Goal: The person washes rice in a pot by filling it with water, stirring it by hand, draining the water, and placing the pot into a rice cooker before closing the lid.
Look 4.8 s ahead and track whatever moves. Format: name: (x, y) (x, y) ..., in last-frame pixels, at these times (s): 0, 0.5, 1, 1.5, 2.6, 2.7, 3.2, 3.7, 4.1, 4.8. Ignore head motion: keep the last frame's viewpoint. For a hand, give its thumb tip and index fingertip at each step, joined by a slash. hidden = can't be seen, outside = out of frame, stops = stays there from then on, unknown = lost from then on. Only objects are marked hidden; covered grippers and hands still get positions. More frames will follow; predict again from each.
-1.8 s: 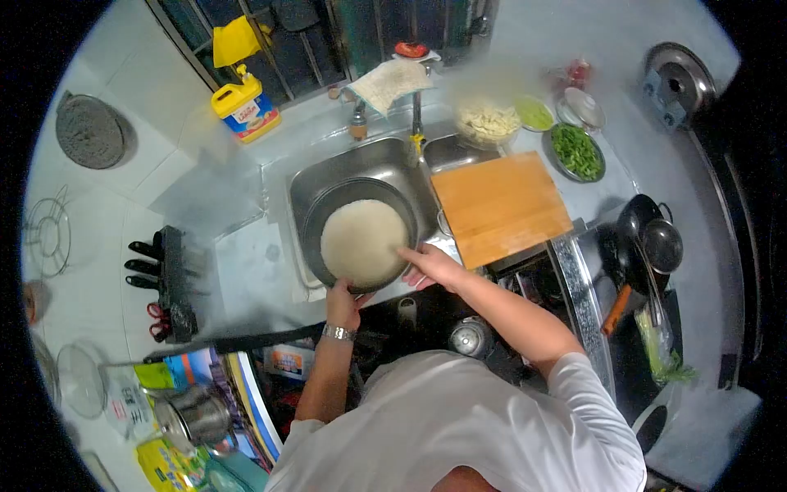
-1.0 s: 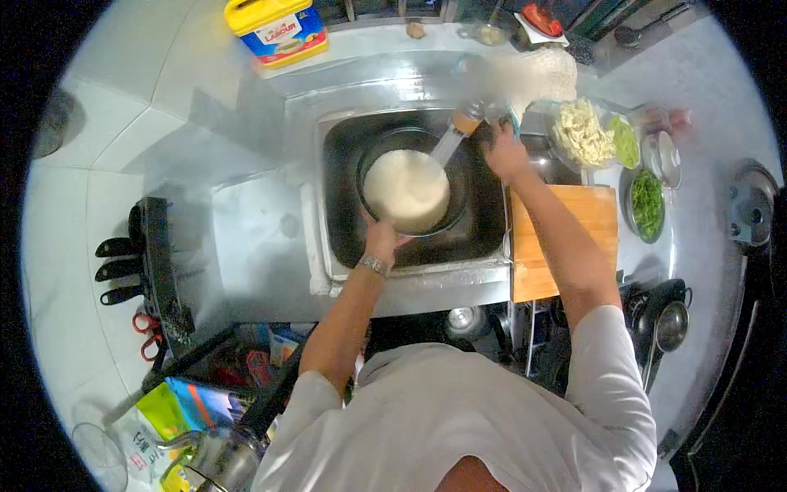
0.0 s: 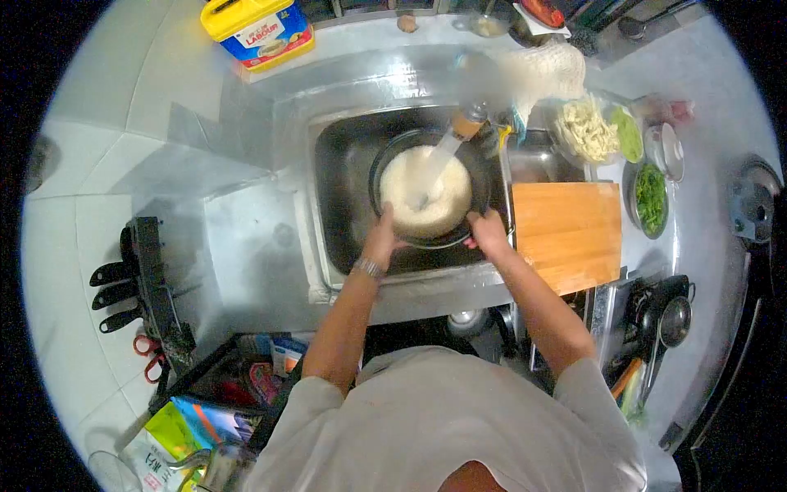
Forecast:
black rice cooker pot with rice: (429, 188) (420, 190) (414, 184) (423, 178) (399, 183) (397, 183) (406, 196) (410, 189) (415, 188) (417, 193)
left hand: (385, 199)/(388, 206) (383, 202)/(389, 208) (376, 195)/(381, 203) (388, 184)/(385, 190) (372, 204)/(378, 204) (371, 206)/(377, 206) (374, 206)/(380, 204) (379, 205)/(384, 206) (384, 204)/(389, 212) (385, 218)/(378, 216)
right hand: (469, 212)/(466, 218) (460, 213)/(460, 217) (454, 202)/(455, 208) (458, 196)/(460, 198) (457, 255)/(465, 239) (455, 258)/(463, 242) (451, 258)/(457, 252) (450, 256)/(456, 242) (469, 232)/(471, 216) (512, 138)/(508, 126)

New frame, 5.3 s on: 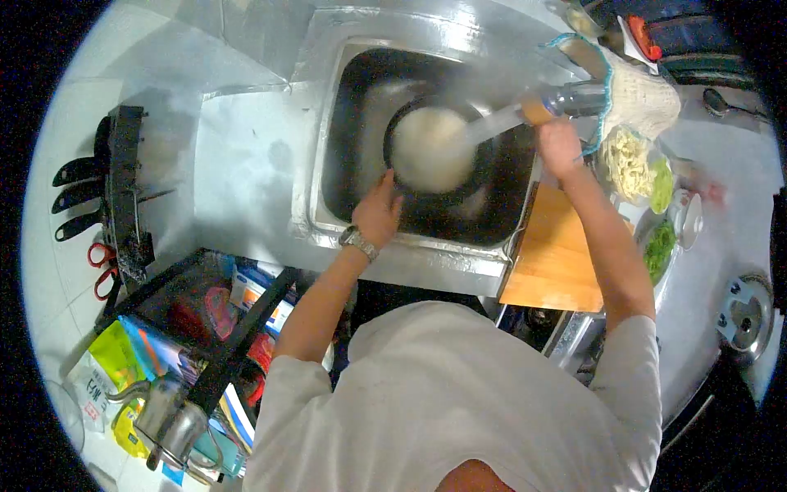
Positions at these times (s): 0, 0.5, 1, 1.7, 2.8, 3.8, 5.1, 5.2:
left hand: (400, 199)/(387, 172) (402, 200)/(393, 173) (402, 198)/(395, 177) (403, 198)/(396, 175) (405, 199)/(399, 174) stops
right hand: (544, 131)/(543, 128) (582, 139)/(581, 130) (422, 135)/(421, 115) (416, 168)/(416, 150) (442, 156)/(449, 142) (447, 168)/(442, 156) (450, 196)/(443, 191) (428, 189)/(421, 183)

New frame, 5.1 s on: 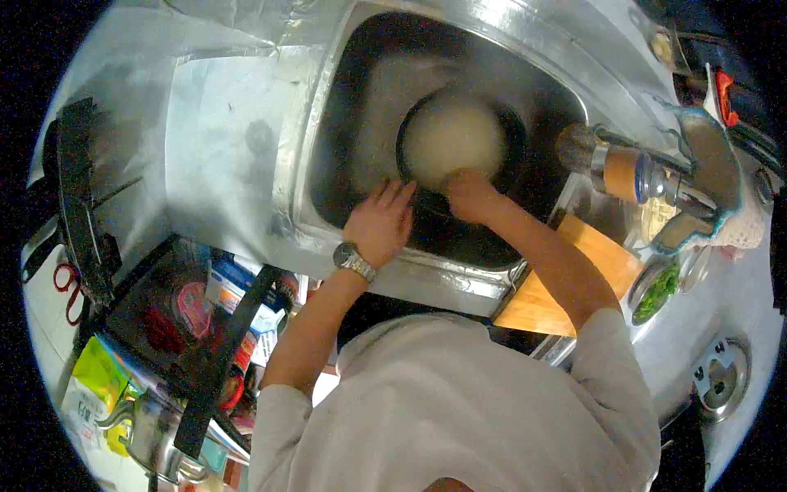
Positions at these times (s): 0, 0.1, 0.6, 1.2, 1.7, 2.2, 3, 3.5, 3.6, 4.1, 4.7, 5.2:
right hand: (460, 201)/(452, 192) (436, 189)/(428, 180) (430, 157)/(433, 142) (464, 171)/(455, 146) (444, 168)/(442, 150) (427, 172)/(430, 149) (437, 194)/(433, 184) (426, 188)/(427, 181) (418, 168)/(416, 160) (456, 203)/(444, 194) (440, 162)/(435, 143) (453, 164)/(445, 146)

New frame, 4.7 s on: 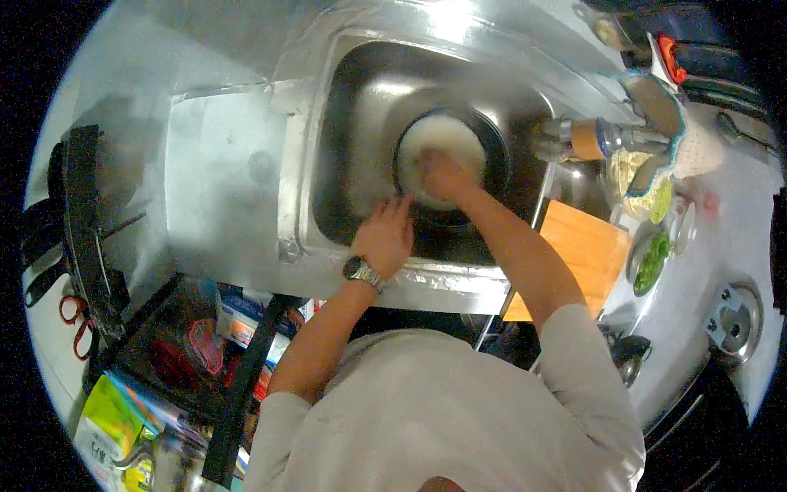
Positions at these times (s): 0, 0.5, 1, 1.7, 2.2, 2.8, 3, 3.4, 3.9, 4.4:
right hand: (428, 176)/(420, 160) (439, 177)/(430, 161) (450, 178)/(441, 156) (437, 167)/(436, 144) (463, 180)/(462, 167) (566, 143)/(568, 140) (558, 149)/(565, 151) (551, 160)/(557, 142) (431, 168)/(416, 164) (438, 171)/(423, 164)

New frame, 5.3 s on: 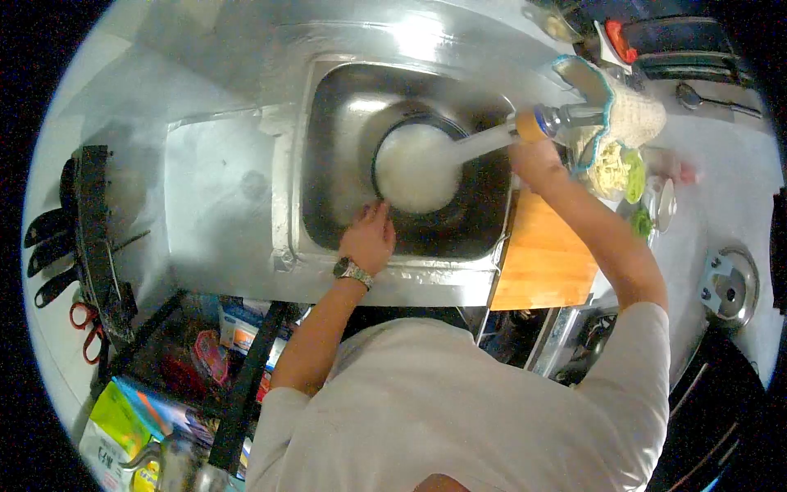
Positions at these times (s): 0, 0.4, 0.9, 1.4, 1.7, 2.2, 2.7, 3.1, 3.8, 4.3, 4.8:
right hand: (522, 160)/(521, 153) (512, 176)/(506, 158) (403, 164)/(409, 145) (410, 188)/(410, 175) (398, 173)/(401, 161) (407, 172)/(402, 156) (429, 209)/(429, 201) (405, 188)/(394, 173) (417, 201)/(412, 188) (408, 186)/(422, 164) (400, 157)/(399, 142)

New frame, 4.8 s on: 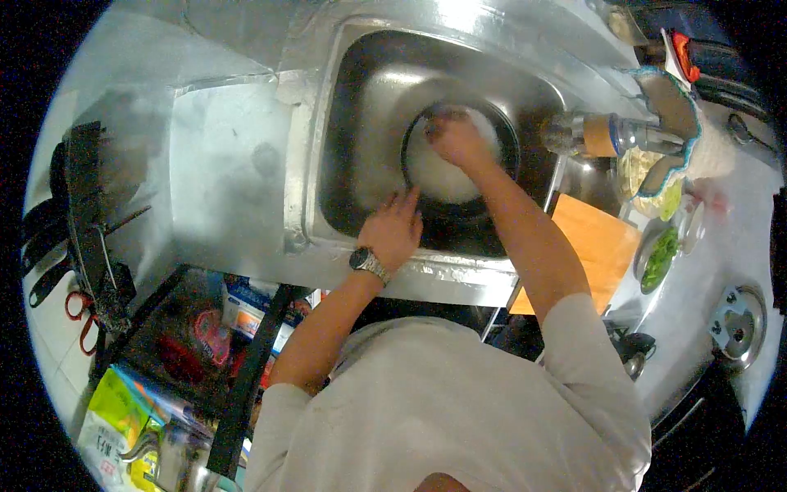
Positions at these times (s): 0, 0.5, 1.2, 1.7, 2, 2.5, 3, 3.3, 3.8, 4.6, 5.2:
black rice cooker pot with rice: (460, 157) (460, 157) (460, 157) (460, 157) (460, 157) (460, 157) (460, 157) (462, 154) (454, 156) (418, 199) (394, 217)
left hand: (416, 215)/(412, 189) (416, 215)/(413, 188) (417, 216)/(414, 188) (420, 215)/(417, 185) (419, 217)/(415, 188) (418, 215)/(414, 187) (418, 217)/(415, 190) (417, 210)/(404, 181) (424, 171)/(393, 142) (382, 252)/(354, 192) (355, 283)/(321, 219)
right hand: (433, 138)/(434, 122) (456, 194)/(450, 177) (445, 168)/(440, 153) (442, 163)/(462, 150) (421, 172)/(420, 156) (444, 182)/(446, 159) (456, 163)/(453, 154) (499, 158)/(507, 140) (488, 170)/(492, 164) (477, 206)/(474, 184) (491, 193)/(450, 190)

